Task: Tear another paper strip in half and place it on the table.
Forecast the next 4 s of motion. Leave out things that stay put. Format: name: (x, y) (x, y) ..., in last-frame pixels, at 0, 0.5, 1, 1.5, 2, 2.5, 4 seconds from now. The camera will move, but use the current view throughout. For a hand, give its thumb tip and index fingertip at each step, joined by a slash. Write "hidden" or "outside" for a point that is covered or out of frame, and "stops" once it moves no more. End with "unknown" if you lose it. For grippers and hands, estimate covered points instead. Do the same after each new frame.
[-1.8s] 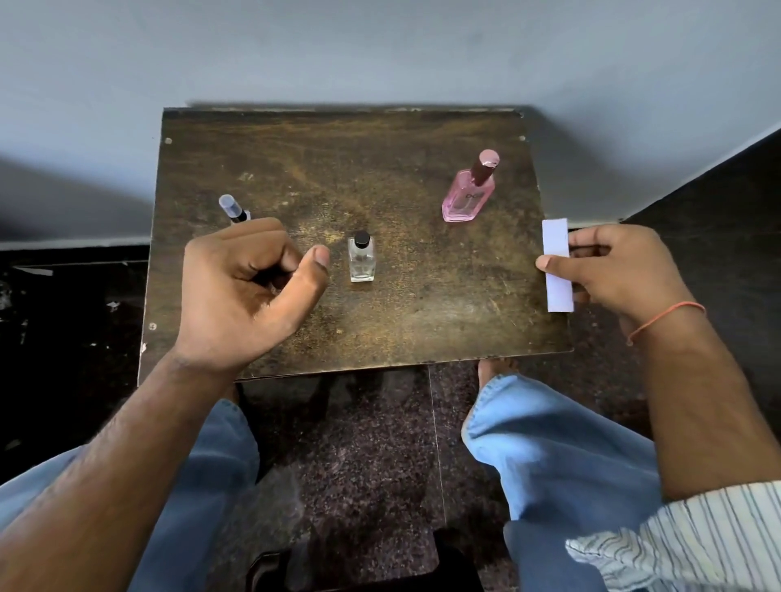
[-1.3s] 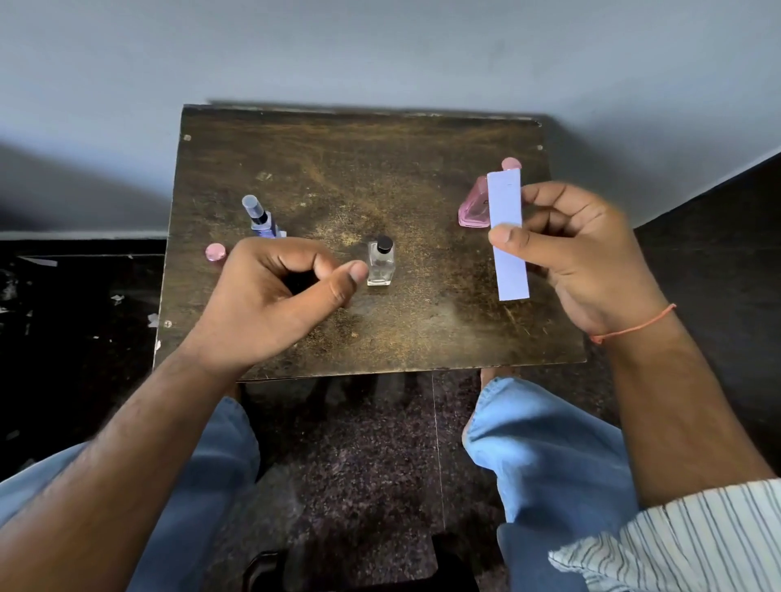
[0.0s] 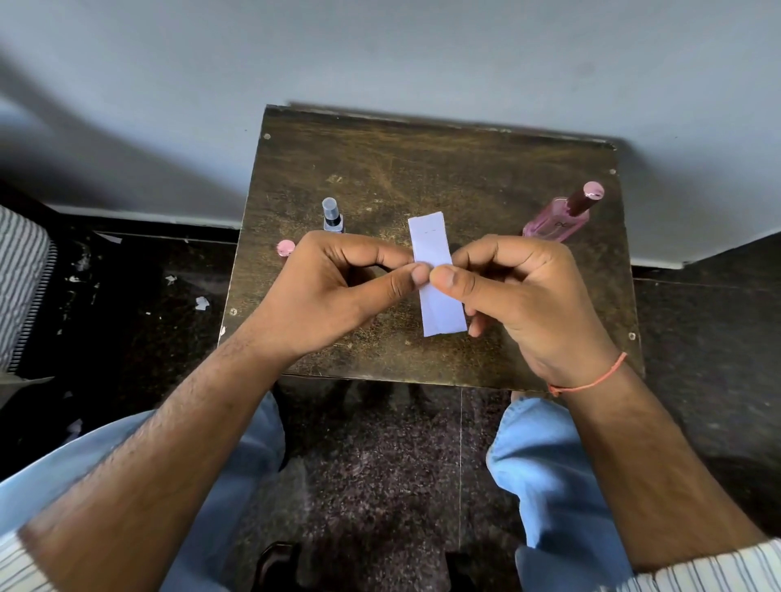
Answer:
bunch of white paper strips: (436, 273) (439, 277) (441, 280) (431, 285) (428, 286) (426, 286) (412, 270)
left hand: (415, 275)/(427, 270) (411, 275)/(420, 267) (409, 285)/(424, 261) (402, 288)/(416, 277) (404, 313)/(425, 283) (412, 299)/(428, 273) (398, 304)/(414, 274)
right hand: (435, 274)/(443, 279) (442, 263)/(443, 280) (450, 269)/(445, 292) (441, 275)/(435, 295) (435, 275)/(434, 297) (418, 286)/(424, 290) (448, 260)/(416, 287)

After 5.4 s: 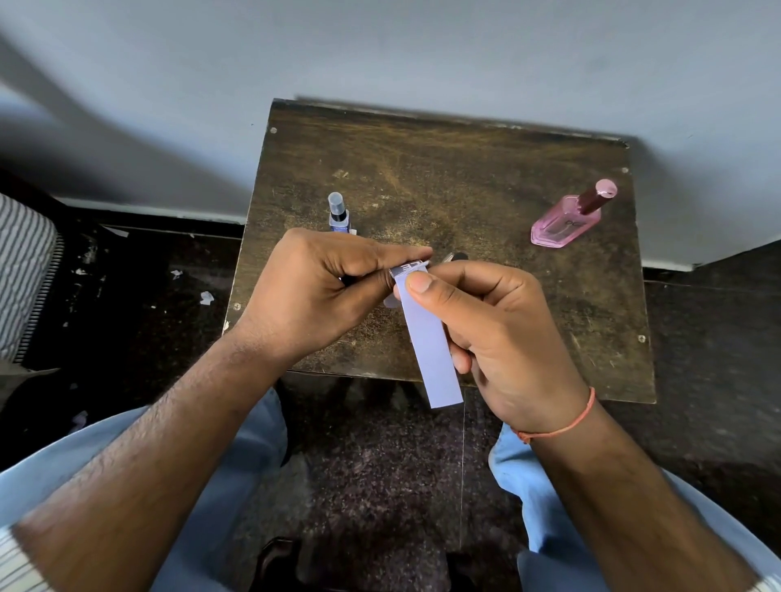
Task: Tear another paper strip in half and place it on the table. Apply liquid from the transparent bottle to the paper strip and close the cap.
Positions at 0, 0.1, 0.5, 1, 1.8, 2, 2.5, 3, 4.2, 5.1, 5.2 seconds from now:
bunch of white paper strips: (410, 266) (409, 267) (387, 258) (378, 296) (398, 278) (426, 264) (613, 298) (616, 301) (610, 294) stops
single white paper strip: (430, 338) (430, 340) (416, 382) (435, 326) (425, 262) (417, 342) (412, 294) (412, 294) (411, 280) (420, 279) (416, 276)
clear glass spray bottle: (449, 259) (449, 259) (449, 259) (449, 259) (449, 259) (449, 259) (449, 259) (449, 259) (489, 250) (487, 277) (495, 276)
left hand: (393, 270)/(407, 239) (392, 270)/(405, 241) (394, 260)/(408, 253) (382, 241)/(414, 270) (394, 227)/(429, 244) (382, 229)/(414, 256) (407, 288)/(416, 233) (416, 297)/(429, 229) (414, 279)/(416, 229) (415, 288)/(418, 282) (409, 282)/(415, 280)
right hand: (421, 282)/(401, 294) (423, 284)/(404, 294) (394, 317)/(382, 336) (443, 272)/(430, 302) (409, 286)/(405, 296) (438, 277)/(437, 291) (617, 290)/(614, 310) (625, 290)/(629, 300) (508, 250)/(467, 253) (479, 231)/(460, 277) (526, 213)/(478, 285)

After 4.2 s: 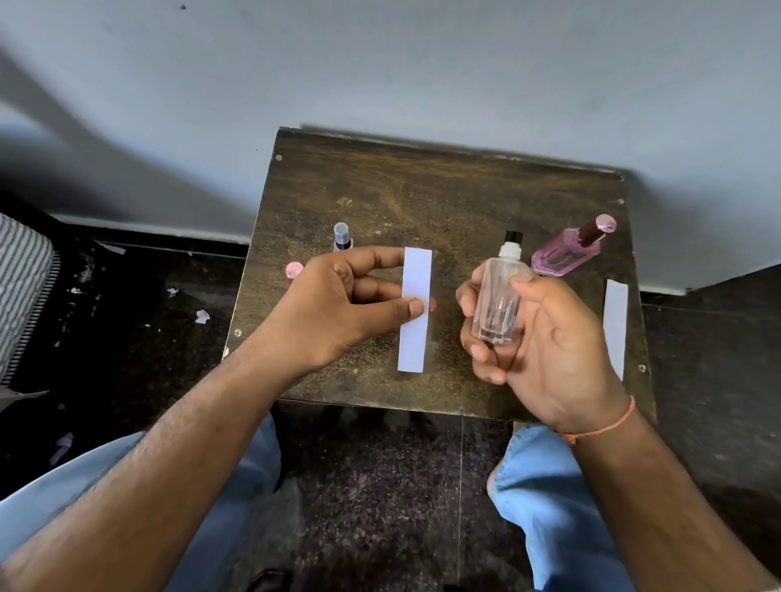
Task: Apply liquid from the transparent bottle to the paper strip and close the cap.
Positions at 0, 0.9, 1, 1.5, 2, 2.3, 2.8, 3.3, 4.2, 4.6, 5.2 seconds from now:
single white paper strip: (415, 310) (424, 309) (421, 306) (423, 306) (438, 327) (442, 334) (440, 334) (439, 333) (430, 325) (428, 325) (440, 336)
clear glass spray bottle: (500, 294) (500, 322) (507, 321) (515, 325) hidden hidden hidden hidden (504, 302) (502, 301) (492, 292)
left hand: (418, 310)/(420, 259) (418, 318)/(422, 312) (412, 311)/(419, 309) (414, 309)/(418, 310) (429, 332)/(434, 328) (433, 339)/(437, 331) (435, 338)/(437, 331) (430, 340)/(435, 331) (423, 331)/(425, 328) (424, 329)/(426, 328) (299, 231)/(297, 285)
right hand: (512, 283)/(472, 285) (484, 265)/(465, 308) (530, 247)/(482, 317) (527, 247)/(489, 325) (485, 272)/(470, 280) (488, 280)/(472, 263) (484, 279)/(471, 265) (490, 276)/(477, 278) (453, 292)/(465, 294) (448, 308)/(469, 292) (451, 302)/(472, 295)

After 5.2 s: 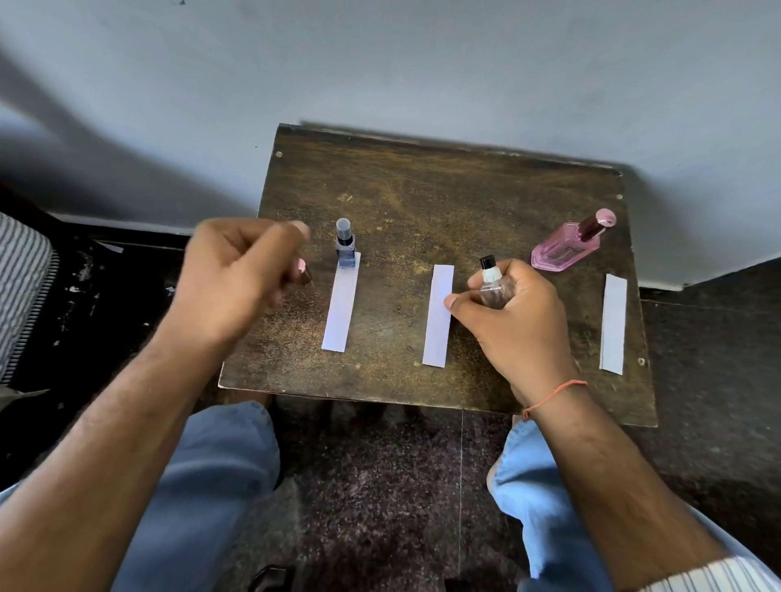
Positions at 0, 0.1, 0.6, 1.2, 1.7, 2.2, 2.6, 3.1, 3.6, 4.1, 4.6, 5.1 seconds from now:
clear glass spray bottle: (494, 286) (492, 284) (490, 284) (491, 285) (484, 303) (507, 327) (509, 330) (486, 313) (463, 305) (456, 289) (466, 258) (452, 259)
metallic pink bottle cap: (301, 270) (301, 270) (301, 270) (321, 280) (422, 269) (469, 298) (475, 298) (470, 276) (436, 276) (450, 255) (482, 230) (465, 234)
left hand: (302, 227)/(301, 281) (265, 204)/(268, 253) (299, 283)/(302, 248) (332, 298)/(329, 282) (412, 291)/(415, 260) (458, 305)/(463, 282) (469, 311)/(481, 289) (464, 314)/(468, 307) (438, 309)/(430, 305) (436, 317)/(444, 267) (438, 359)/(447, 308) (438, 356)/(446, 306)
right hand: (452, 298)/(473, 291) (451, 296)/(474, 289) (453, 294)/(473, 289) (452, 290)/(475, 282) (462, 306)/(459, 267) (473, 322)/(481, 270) (473, 323)/(474, 274) (477, 315)/(462, 269) (462, 314)/(456, 285) (456, 304)/(462, 274) (467, 271)/(478, 244) (453, 271)/(461, 244)

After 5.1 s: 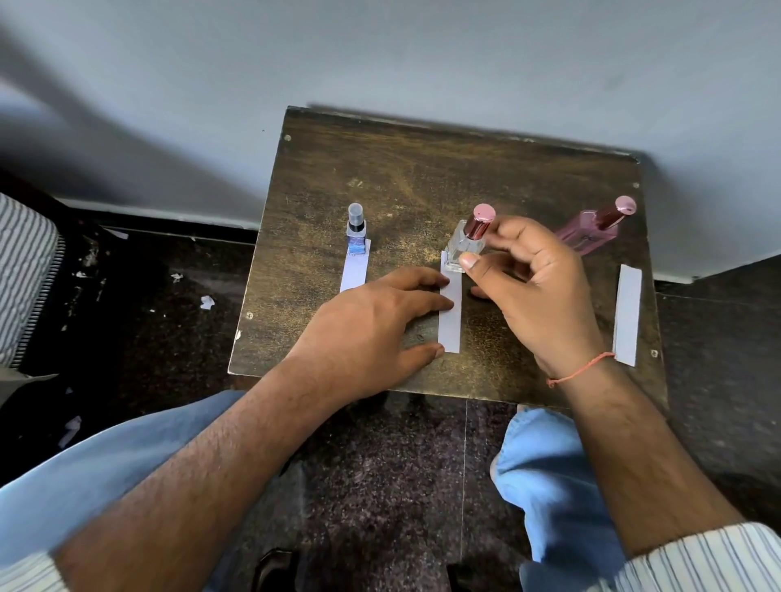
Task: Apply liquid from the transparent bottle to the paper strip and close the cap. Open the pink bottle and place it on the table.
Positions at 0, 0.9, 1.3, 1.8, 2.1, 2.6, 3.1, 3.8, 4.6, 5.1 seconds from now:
pink glass perfume bottle: (587, 232) (587, 232) (587, 232) (587, 232) (587, 232) (585, 238) (559, 255) (506, 315) (529, 302) (575, 255)
metallic pink bottle cap: (616, 211) (616, 211) (616, 211) (616, 211) (616, 211) (615, 212) (582, 214) (496, 268) (461, 265) (432, 314)
left hand: (449, 345)/(457, 295) (448, 347)/(458, 300) (475, 332)/(473, 322) (509, 341)/(500, 342) (525, 344)/(514, 345) (529, 346)/(518, 351) (491, 307)/(472, 327) (488, 275)/(495, 261) (461, 276)/(459, 265) (428, 326)/(436, 304)
right hand: (465, 259)/(474, 231) (465, 269)/(475, 225) (495, 275)/(498, 249) (537, 280)/(550, 282) (567, 274)/(590, 285) (571, 255)/(613, 199) (557, 257)/(563, 233) (503, 318)/(501, 286) (526, 304)/(521, 269) (576, 265)/(586, 234)

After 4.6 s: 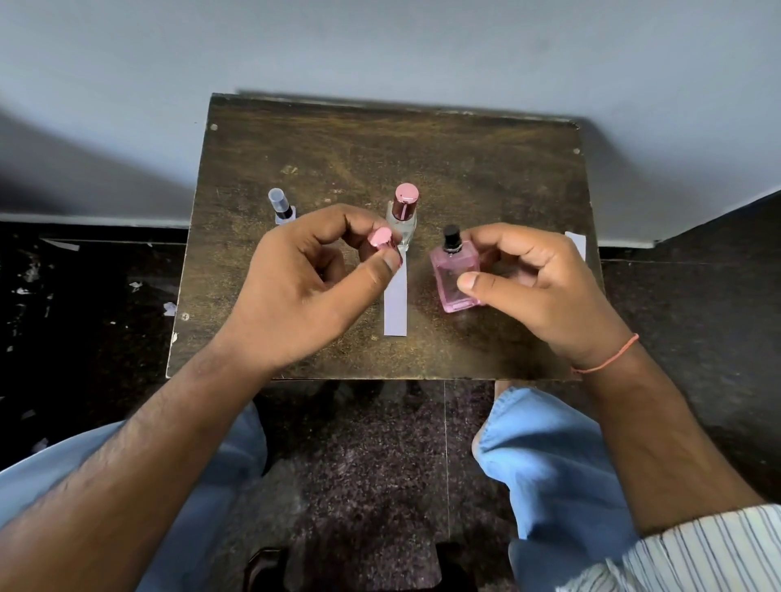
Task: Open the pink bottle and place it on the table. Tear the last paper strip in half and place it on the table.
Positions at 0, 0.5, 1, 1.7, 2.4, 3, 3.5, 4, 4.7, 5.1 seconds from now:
bunch of white paper strips: (576, 244) (576, 244) (576, 244) (576, 244) (621, 280) (573, 258) (444, 282) (404, 287) (407, 276) (404, 271)
pink glass perfume bottle: (458, 276) (510, 225) (507, 221) stops
metallic pink bottle cap: (383, 243) (368, 297) (363, 301) (368, 303) hidden hidden hidden hidden hidden hidden
left hand: (387, 255)/(388, 244) (367, 310)/(375, 287) (365, 314)/(376, 288) (421, 309)/(404, 280) (456, 318)/(449, 302) (454, 300)/(447, 305) (415, 255)/(419, 261) (404, 267)/(401, 267) (406, 307)/(424, 303) (412, 304)/(427, 297)
right hand: (461, 279)/(454, 244) (517, 235)/(523, 203) (520, 233)/(519, 196) (526, 239)/(531, 184) (586, 273)/(605, 246) (566, 249)/(581, 234) (456, 260)/(452, 274) (434, 272)/(429, 283) (428, 268)/(432, 276) (417, 279)/(429, 286)

